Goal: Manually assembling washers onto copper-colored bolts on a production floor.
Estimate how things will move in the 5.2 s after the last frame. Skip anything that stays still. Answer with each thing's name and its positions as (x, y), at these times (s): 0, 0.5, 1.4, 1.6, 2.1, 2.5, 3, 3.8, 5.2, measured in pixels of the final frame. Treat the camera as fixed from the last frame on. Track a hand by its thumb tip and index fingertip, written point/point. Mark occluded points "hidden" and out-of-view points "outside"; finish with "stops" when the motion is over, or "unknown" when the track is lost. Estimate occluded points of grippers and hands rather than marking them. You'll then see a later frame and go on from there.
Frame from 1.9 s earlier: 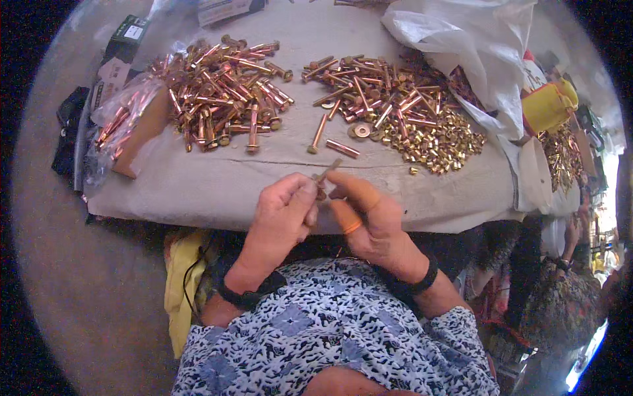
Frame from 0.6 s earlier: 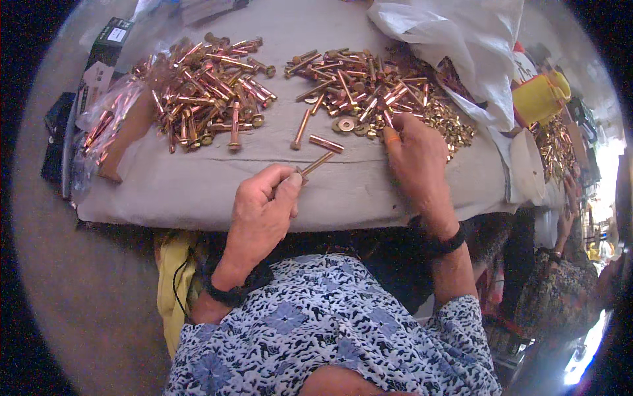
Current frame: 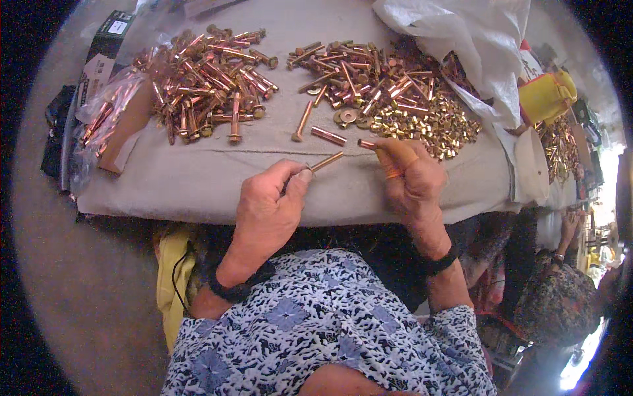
copper-colored bolt: (325, 161) (329, 167) (347, 176) (351, 175) (349, 166) (350, 166) (367, 199) (342, 173) (348, 186)
copper-colored metal sleeve: (367, 145) (356, 159) (352, 174) (354, 173) (351, 165) (351, 165) (368, 199) (341, 173) (350, 185)
small brass nut: (400, 168) (400, 168) (400, 168) (400, 168) (400, 168) (400, 168) (400, 168) (395, 155) hidden
left hand: (305, 175)/(303, 179) (309, 178)/(306, 176) (344, 181)/(341, 171) (351, 181)/(346, 170) (333, 178)/(331, 176) (332, 180)/(332, 181) (355, 206)/(354, 201) (323, 183)/(321, 187) (334, 194)/(329, 195)
right hand: (381, 152)/(382, 142) (372, 165)/(374, 156) (369, 177)/(370, 167) (370, 172)/(371, 163) (394, 155)/(389, 141) (391, 159)/(390, 144) (387, 196)/(384, 190) (383, 155)/(379, 143) (375, 182)/(368, 173)

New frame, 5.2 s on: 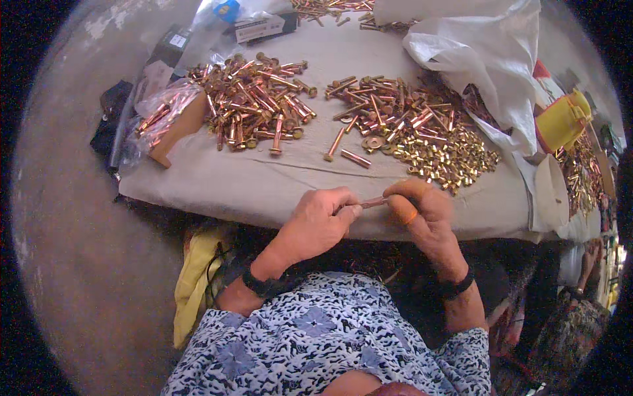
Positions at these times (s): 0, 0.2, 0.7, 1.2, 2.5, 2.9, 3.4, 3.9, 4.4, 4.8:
copper-colored bolt: (370, 204) (371, 200) (373, 198) (374, 200) (371, 197) (368, 191) hidden hidden hidden hidden
copper-colored bolt: (334, 144) (334, 144) (334, 144) (334, 144) (334, 144) (334, 144) (335, 142) (328, 143) (361, 175) (324, 154)
copper-colored metal sleeve: (372, 203) (372, 200) (374, 198) (376, 200) (373, 196) (370, 190) hidden hidden hidden hidden
flat brass washer: (374, 142) (374, 142) (374, 142) (374, 142) (374, 142) (374, 142) (374, 142) (376, 143) (375, 165) (315, 167)
left hand: (357, 211)/(353, 212) (360, 206)/(357, 200) (363, 205)/(362, 202) (362, 207)/(359, 212) (356, 203)/(360, 206) (345, 190)/(344, 190) (327, 157)/(312, 150) (316, 162)/(324, 164) (345, 190)/(346, 196) (315, 170)/(322, 177)
right hand: (394, 200)/(389, 193) (393, 200)/(392, 198) (398, 196)/(402, 193) (399, 194)/(407, 197) (388, 202)/(388, 194) (393, 189)/(401, 202) (381, 179)/(387, 176) (386, 154)/(387, 149) (378, 178)/(376, 164) (363, 166)/(364, 149)

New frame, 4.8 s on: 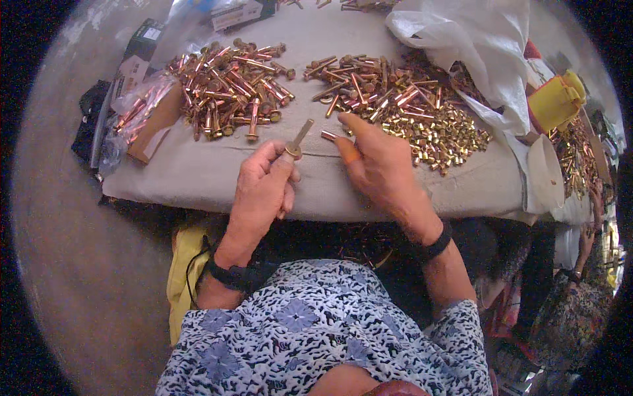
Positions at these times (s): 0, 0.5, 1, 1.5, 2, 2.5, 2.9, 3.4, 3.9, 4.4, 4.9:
copper-colored bolt: (301, 137) (314, 148) (327, 161) (355, 183) (368, 181) (363, 177) (363, 180) (366, 181) (368, 180) (370, 181) (375, 185)
copper-colored metal sleeve: (331, 138) (348, 143) (348, 153) (357, 182) (366, 180) (363, 177) (363, 180) (366, 181) (369, 180) (371, 181) (376, 185)
flat brass washer: (293, 151) (301, 158) (311, 167) hidden hidden hidden hidden hidden hidden hidden hidden
left hand: (292, 155)/(300, 162) (298, 162)/(304, 169) (304, 168)/(303, 169) (343, 186)/(346, 182) (353, 186)/(352, 187) (349, 181)/(349, 189) (347, 184)/(347, 191) (351, 187)/(349, 194) (355, 184)/(354, 188) (356, 185)/(355, 192) (360, 190)/(359, 195)
right hand: (344, 148)/(345, 129) (357, 153)/(356, 135) (367, 163)/(362, 146) (368, 182)/(368, 177) (407, 162)/(418, 162) (388, 183)/(384, 169) (385, 180)/(383, 168) (388, 182)/(385, 171) (389, 177)/(390, 175) (398, 175)/(397, 173) (397, 179)/(402, 176)

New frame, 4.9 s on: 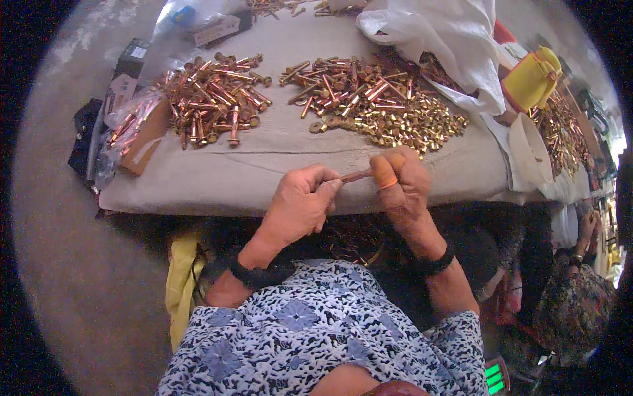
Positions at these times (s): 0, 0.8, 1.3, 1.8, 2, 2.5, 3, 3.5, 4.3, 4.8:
copper-colored bolt: (353, 176) (354, 177) (354, 174) (190, 58) hidden hidden hidden hidden hidden hidden
copper-colored metal sleeve: (354, 176) (356, 176) (356, 174) (191, 57) hidden hidden hidden hidden hidden hidden
bunch of copper-colored bolts: hidden hidden hidden hidden hidden hidden hidden (280, 55) (343, 139) (349, 143)
left hand: (339, 182)/(339, 188) (341, 183)/(340, 189) (342, 181)/(343, 190) (197, 71)/(192, 71) (217, 73)/(210, 72) (288, 82)/(296, 76) (289, 80)/(297, 74) (278, 64)/(277, 57) (345, 135)/(347, 137) (360, 140)/(364, 144)
right hand: (373, 169)/(378, 166) (373, 173)/(377, 169) (372, 165)/(380, 174) (359, 170)/(379, 186) (355, 173)/(374, 183) (342, 183)/(365, 189) (330, 185)/(352, 187) (327, 187)/(348, 189) (381, 129)/(377, 120) (368, 131)/(364, 123)

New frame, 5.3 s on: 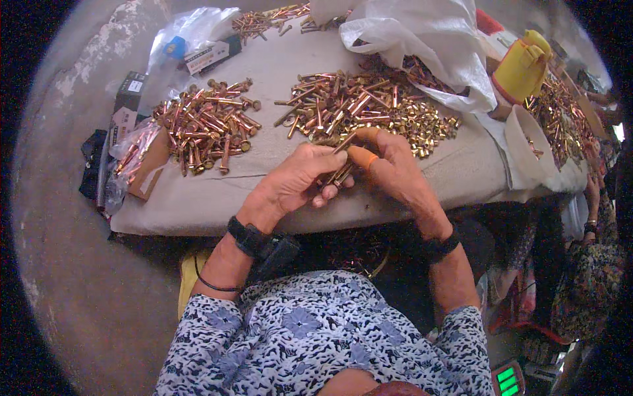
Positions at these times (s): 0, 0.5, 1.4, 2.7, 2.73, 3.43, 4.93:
bunch of copper-colored bolts: (340, 161) (337, 163) (327, 145) (325, 165) (328, 162) (322, 168) (278, 164)
left hand: (347, 155)/(351, 166) (348, 157)/(351, 160) (330, 147)/(335, 141) (322, 151)/(328, 151) (318, 151)/(323, 152) (327, 162)/(328, 161) (292, 165)/(288, 174)
right hand: (352, 150)/(349, 141) (352, 148)/(354, 141) (379, 141)/(381, 125) (347, 184)/(352, 166) (351, 179)/(358, 159) (357, 152)/(358, 147) (411, 135)/(407, 126)

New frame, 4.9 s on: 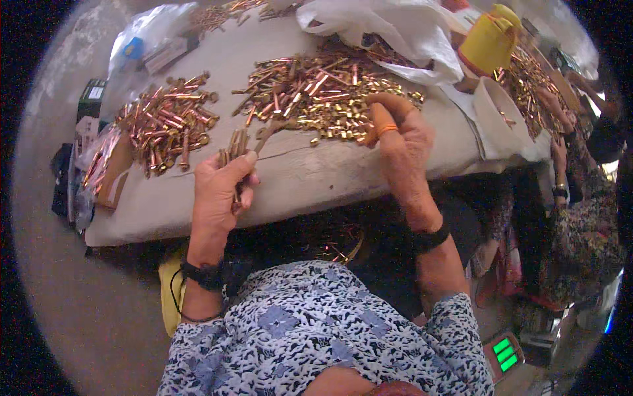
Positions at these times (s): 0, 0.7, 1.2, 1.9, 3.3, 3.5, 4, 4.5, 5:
bunch of copper-colored bolts: (236, 153) (256, 160) (259, 158) (243, 158) (262, 165) (261, 164) (270, 167) (221, 162) (232, 167)
copper-colored metal sleeve: hidden hidden hidden hidden (322, 128) (321, 132) (298, 166) (249, 152) (252, 159)
left hand: (251, 153)/(248, 164) (268, 163)/(264, 174) (273, 163)/(269, 173) (256, 158)/(255, 167) (279, 166)/(276, 176) (277, 167)/(276, 176) (284, 171)/(283, 179) (235, 162)/(235, 171) (237, 155)/(248, 168)
right hand: (373, 110)/(369, 101) (335, 101)/(329, 83) (326, 101)/(330, 86) (359, 92)/(357, 84) (339, 106)/(321, 110) (338, 109)/(322, 111) (303, 152)/(306, 161) (277, 136)/(283, 133) (287, 132)/(286, 123)

